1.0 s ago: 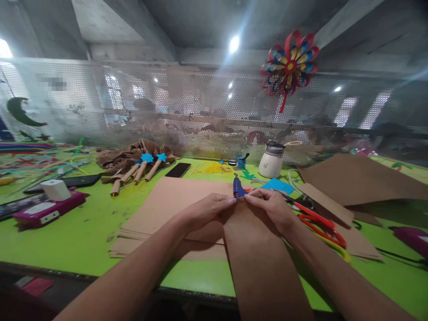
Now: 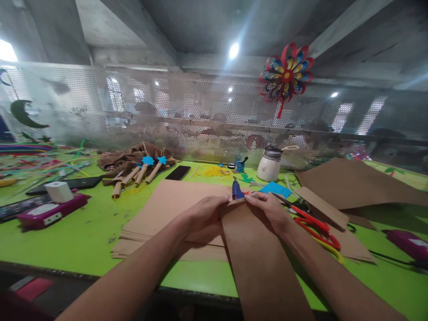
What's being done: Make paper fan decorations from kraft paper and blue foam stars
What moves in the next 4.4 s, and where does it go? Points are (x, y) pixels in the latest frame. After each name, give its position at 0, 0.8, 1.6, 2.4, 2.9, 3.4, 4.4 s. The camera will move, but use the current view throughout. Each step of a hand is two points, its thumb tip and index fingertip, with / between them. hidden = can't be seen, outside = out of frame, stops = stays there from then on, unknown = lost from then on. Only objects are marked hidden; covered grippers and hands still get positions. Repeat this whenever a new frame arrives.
long kraft paper strip: (258, 262) (261, 259) (264, 270) (269, 274) (269, 274) (270, 274) (267, 271)
left hand: (232, 198)/(240, 206) (236, 202)/(233, 217) (241, 210)/(234, 222) (247, 213)/(236, 227) (247, 214)/(237, 226) (248, 211)/(237, 222) (244, 212)/(238, 221)
right hand: (248, 197)/(247, 202) (249, 196)/(247, 200) (245, 207)/(248, 213) (247, 206)/(248, 211) (244, 207)/(246, 212) (245, 206)/(248, 214) (249, 199)/(252, 207)

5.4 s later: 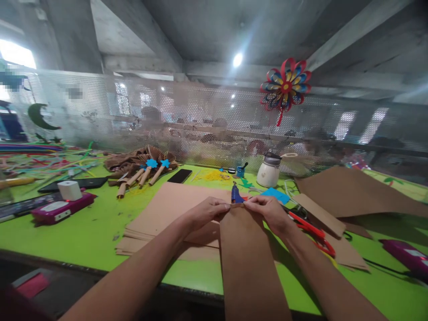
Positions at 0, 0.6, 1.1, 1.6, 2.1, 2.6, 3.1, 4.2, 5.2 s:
long kraft paper strip: (250, 263) (243, 262) (277, 275) (232, 299) (240, 298) (240, 304) (237, 309) (241, 312) (239, 303)
left hand: (234, 207)/(233, 219) (233, 208)/(238, 213) (228, 199)/(231, 210) (225, 223)/(227, 224) (222, 227)/(228, 227) (228, 225)/(232, 227) (231, 226)/(230, 225) (222, 223)/(230, 228) (231, 223)/(232, 228)
right hand: (245, 205)/(247, 208) (245, 217)/(238, 201) (243, 212)/(244, 219) (235, 228)/(237, 229) (234, 226)/(232, 229) (240, 225)/(239, 231) (237, 225)/(237, 228) (250, 228)/(252, 234) (244, 226)/(247, 233)

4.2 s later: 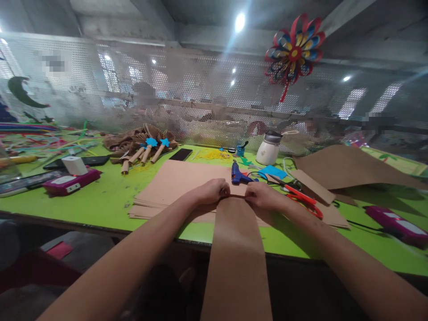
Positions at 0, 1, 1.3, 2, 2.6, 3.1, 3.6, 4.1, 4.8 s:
long kraft paper strip: (237, 259) (236, 253) (235, 254) (232, 255) (238, 251) (234, 247) (233, 240) (235, 229) (238, 227)
left hand: (221, 194)/(229, 198) (230, 194)/(230, 198) (228, 194)/(230, 199) (221, 192)/(223, 195) (221, 194)/(223, 197) (219, 187)/(226, 187) (231, 189)/(229, 193) (234, 189)/(237, 193) (232, 190)/(236, 196)
right hand: (246, 198)/(248, 203) (241, 196)/(243, 202) (242, 195)/(244, 200) (244, 197)/(247, 201) (249, 197)/(251, 202) (247, 194)/(247, 199) (248, 190)/(247, 197) (244, 187)/(243, 196) (243, 189)/(244, 197)

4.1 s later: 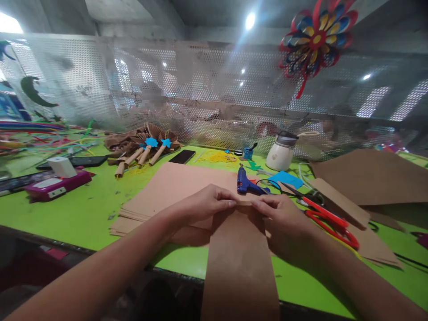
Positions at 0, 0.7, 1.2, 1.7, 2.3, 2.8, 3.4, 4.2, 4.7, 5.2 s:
long kraft paper strip: (241, 262) (244, 261) (244, 271) (242, 271) (251, 275) (248, 277) (244, 277) (243, 273) (251, 278) (234, 279)
left hand: (240, 206)/(244, 210) (238, 207)/(243, 214) (247, 215)/(243, 227) (239, 214)/(236, 225) (242, 215)/(230, 225) (238, 217)/(230, 226) (233, 216)/(231, 223) (228, 207)/(223, 214) (239, 223)/(245, 224) (235, 197)/(238, 209)
right hand: (253, 203)/(252, 213) (252, 206)/(254, 216) (250, 212)/(249, 221) (249, 214)/(250, 220) (249, 211)/(252, 223) (254, 212)/(261, 222) (258, 213)/(259, 222) (264, 200)/(252, 198) (259, 227)/(252, 221) (256, 206)/(255, 208)

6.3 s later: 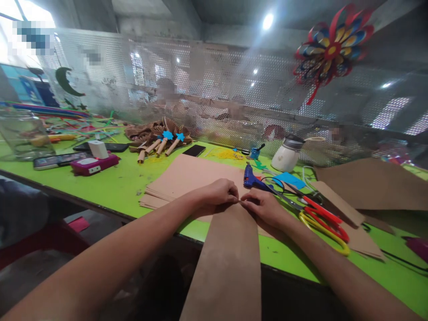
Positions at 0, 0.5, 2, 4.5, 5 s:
long kraft paper strip: (229, 263) (227, 262) (227, 266) (239, 235) (244, 239)
left hand: (236, 201)/(237, 202) (232, 201)/(235, 203) (225, 200)/(224, 204) (240, 191)/(232, 199) (242, 186)/(238, 195)
right hand: (243, 202)/(241, 203) (242, 203)/(245, 206) (251, 212)/(252, 216) (253, 182)/(255, 199) (248, 182)/(247, 191)

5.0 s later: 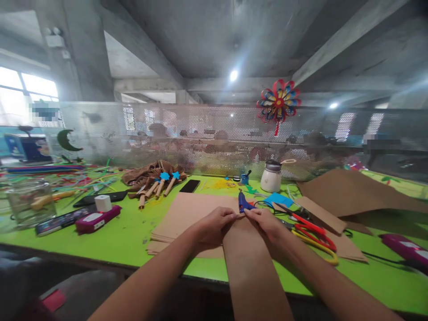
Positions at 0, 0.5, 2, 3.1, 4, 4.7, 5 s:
long kraft paper strip: (251, 268) (258, 264) (256, 273) (257, 275) (258, 276) (281, 275) (239, 260)
left hand: (240, 217)/(238, 225) (242, 217)/(236, 226) (248, 219)/(241, 229) (240, 219)/(233, 228) (242, 220)/(234, 226) (244, 230)/(247, 230) (244, 220)/(245, 224)
right hand: (244, 212)/(245, 220) (251, 210)/(248, 217) (248, 216)/(246, 220) (249, 214)/(251, 220) (254, 216)/(249, 218) (254, 227)/(247, 221) (257, 212)/(254, 217)

